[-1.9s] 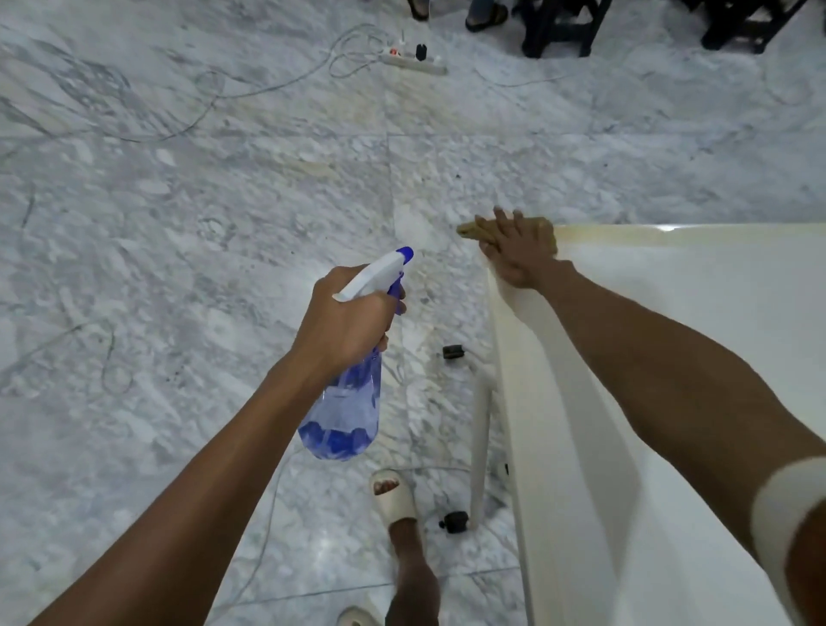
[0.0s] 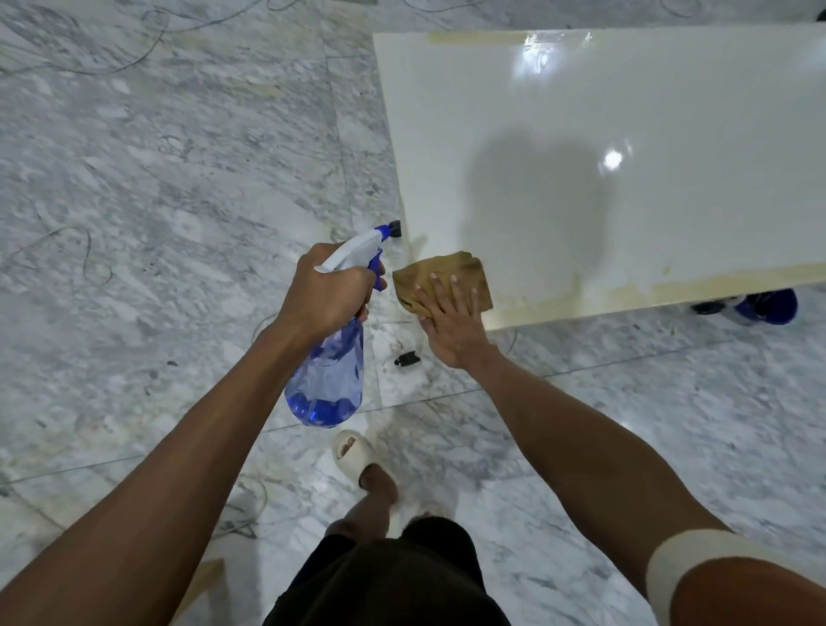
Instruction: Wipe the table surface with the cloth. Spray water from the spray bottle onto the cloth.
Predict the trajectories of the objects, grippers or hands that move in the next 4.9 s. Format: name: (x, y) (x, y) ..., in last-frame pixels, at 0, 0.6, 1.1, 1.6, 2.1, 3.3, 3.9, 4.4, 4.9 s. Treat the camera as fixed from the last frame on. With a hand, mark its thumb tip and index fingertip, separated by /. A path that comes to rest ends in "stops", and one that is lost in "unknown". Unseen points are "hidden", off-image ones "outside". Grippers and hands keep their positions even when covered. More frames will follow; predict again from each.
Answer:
clear blue spray bottle: (337, 336) (380, 510) (342, 401) (202, 197) (189, 53) (252, 79) (271, 117) (284, 205) (293, 264)
folded brown cloth: (441, 284) (469, 450) (441, 274) (332, 93) (336, 81) (399, 51) (404, 84) (417, 143) (429, 201)
left hand: (358, 286)/(376, 284) (411, 441)/(434, 429) (376, 327)/(386, 343) (242, 111)/(248, 134) outside (269, 37)/(276, 48) (289, 83)/(291, 79) (302, 158)/(309, 167) (314, 217)/(325, 220)
right hand: (423, 318)/(420, 292) (494, 408)/(465, 420) (488, 235)/(436, 238) (371, 51)/(336, 60) (347, 26)/(338, 59) (367, 47)/(393, 25) (377, 87)/(397, 56) (390, 144)/(408, 110) (398, 204)/(418, 168)

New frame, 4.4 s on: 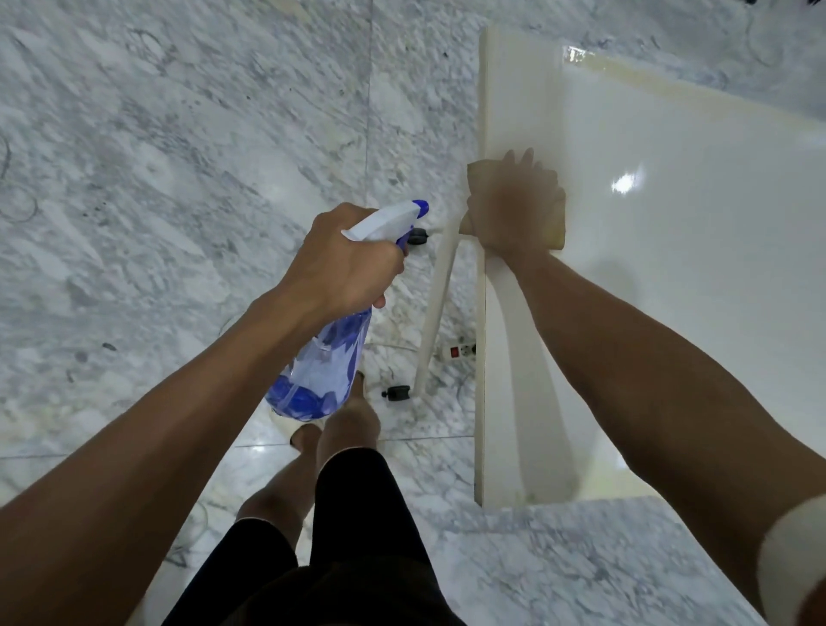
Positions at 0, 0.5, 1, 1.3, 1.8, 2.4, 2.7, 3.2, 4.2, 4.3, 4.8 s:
clear blue spray bottle: (338, 325) (342, 448) outside outside outside outside outside outside outside outside outside
folded brown cloth: (514, 207) (514, 302) (512, 419) (511, 458) (502, 515) outside outside outside (751, 420) (746, 442) (638, 489)
left hand: (384, 256)/(388, 266) (391, 375)/(408, 387) (401, 580)/(416, 613) outside outside outside outside outside (798, 564)/(782, 552) outside/(802, 583) outside
right hand: (477, 198)/(513, 157) (474, 294)/(512, 252) (470, 415)/(508, 369) (466, 455)/(506, 409) (472, 530)/(489, 480) outside outside outside (790, 389)/(740, 399) (781, 406)/(737, 420) (656, 496)/(618, 481)

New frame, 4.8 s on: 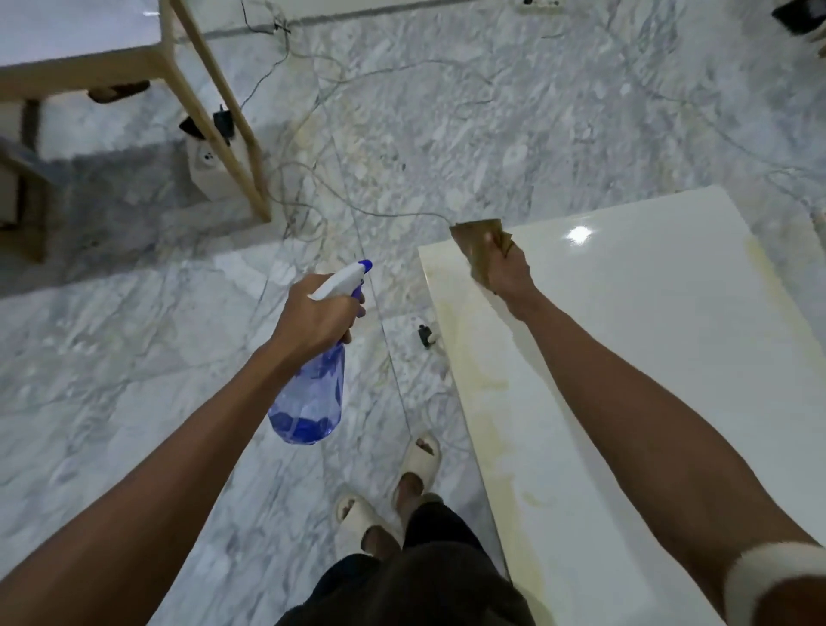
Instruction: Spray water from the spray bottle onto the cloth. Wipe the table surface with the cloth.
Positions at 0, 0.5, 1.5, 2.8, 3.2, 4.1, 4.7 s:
clear blue spray bottle: (318, 361) (313, 381) (344, 428) outside outside outside outside
folded brown cloth: (479, 247) (428, 259) (443, 297) (525, 505) (532, 542) outside outside
left hand: (351, 308)/(356, 308) (330, 329)/(342, 329) (360, 376)/(373, 373) outside outside outside outside
right hand: (483, 237)/(478, 243) (419, 294)/(424, 256) (433, 332)/(434, 298) (497, 548)/(508, 492) (501, 585)/(513, 528) outside outside

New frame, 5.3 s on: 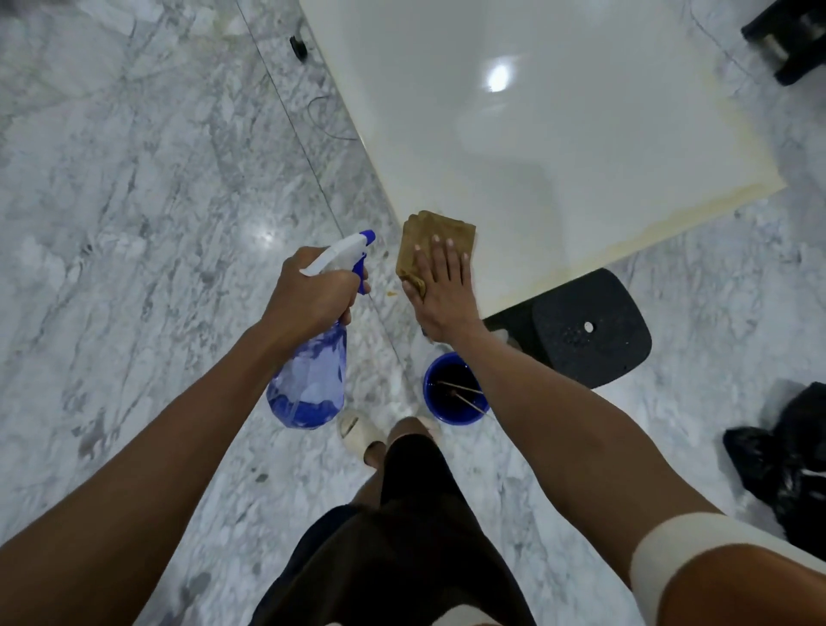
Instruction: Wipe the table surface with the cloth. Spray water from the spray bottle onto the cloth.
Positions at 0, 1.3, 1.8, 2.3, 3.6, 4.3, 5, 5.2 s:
clear blue spray bottle: (318, 341) (280, 197) outside outside outside outside outside outside
folded brown cloth: (435, 250) (384, 50) outside outside outside outside outside outside
left hand: (343, 289)/(361, 286) (304, 89)/(320, 116) outside outside outside outside outside outside
right hand: (408, 282)/(424, 247) (445, 5)/(392, 16) outside outside outside outside outside outside

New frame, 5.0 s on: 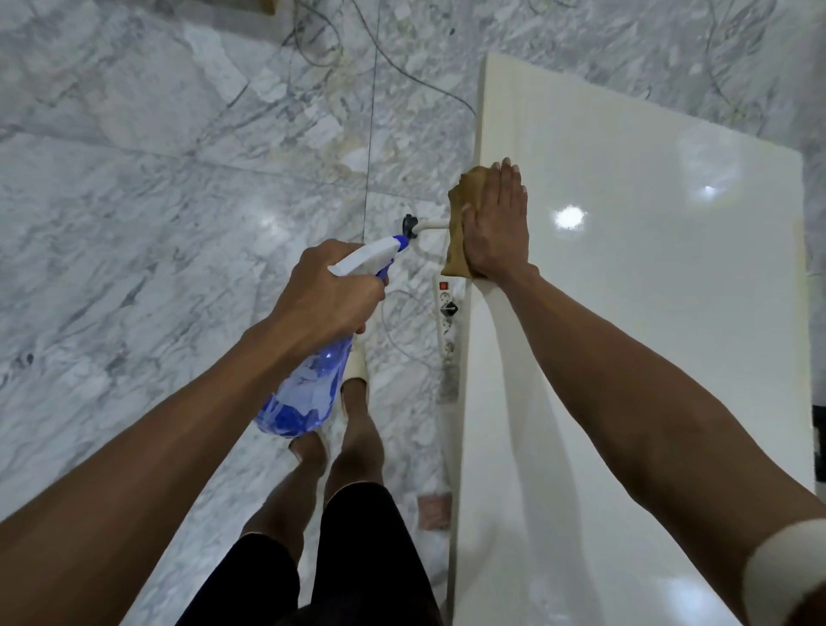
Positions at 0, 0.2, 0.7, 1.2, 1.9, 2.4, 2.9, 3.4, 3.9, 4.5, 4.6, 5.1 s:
clear blue spray bottle: (323, 351) (324, 409) (326, 590) outside outside outside outside outside outside outside outside outside
folded brown cloth: (474, 222) (473, 259) (466, 383) (456, 545) outside outside outside outside outside outside outside outside
left hand: (370, 285)/(381, 289) (374, 343)/(386, 345) (379, 516)/(392, 519) outside outside outside outside outside outside outside outside outside
right hand: (474, 204)/(500, 170) (472, 243)/(498, 208) (465, 372)/(492, 333) (456, 540)/(485, 496) outside outside outside outside outside outside outside outside

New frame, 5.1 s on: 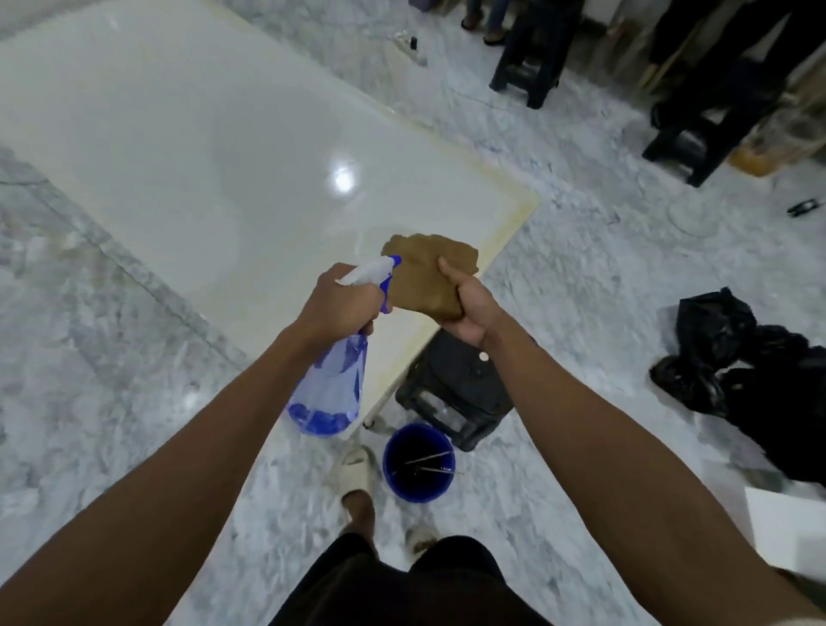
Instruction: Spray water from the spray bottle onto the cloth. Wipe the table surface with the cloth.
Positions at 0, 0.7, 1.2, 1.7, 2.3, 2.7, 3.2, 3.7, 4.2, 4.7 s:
clear blue spray bottle: (337, 355) (405, 278) (480, 238) (460, 267) (340, 399) (247, 502) (210, 580) (386, 495) (491, 376) (463, 295)
folded brown cloth: (427, 274) (497, 230) (555, 159) (512, 208) (421, 314) (331, 424) (299, 555) (482, 369) (560, 270) (547, 254)
left hand: (373, 292)/(380, 304) (468, 218)/(456, 241) (508, 186)/(502, 208) (469, 229)/(478, 232) (359, 343)/(368, 348) (262, 441)/(278, 428) (230, 509)/(249, 486) (424, 431)/(426, 416) (528, 311)/(520, 324) (514, 237)/(500, 266)
right hand: (437, 260)/(423, 268) (519, 220)/(494, 223) (546, 176)/(544, 172) (502, 230)/(495, 211) (411, 345)/(402, 319) (328, 466)/(311, 434) (283, 553)/(281, 547) (515, 355)/(480, 357) (592, 255)/(557, 257) (572, 242)/(547, 245)

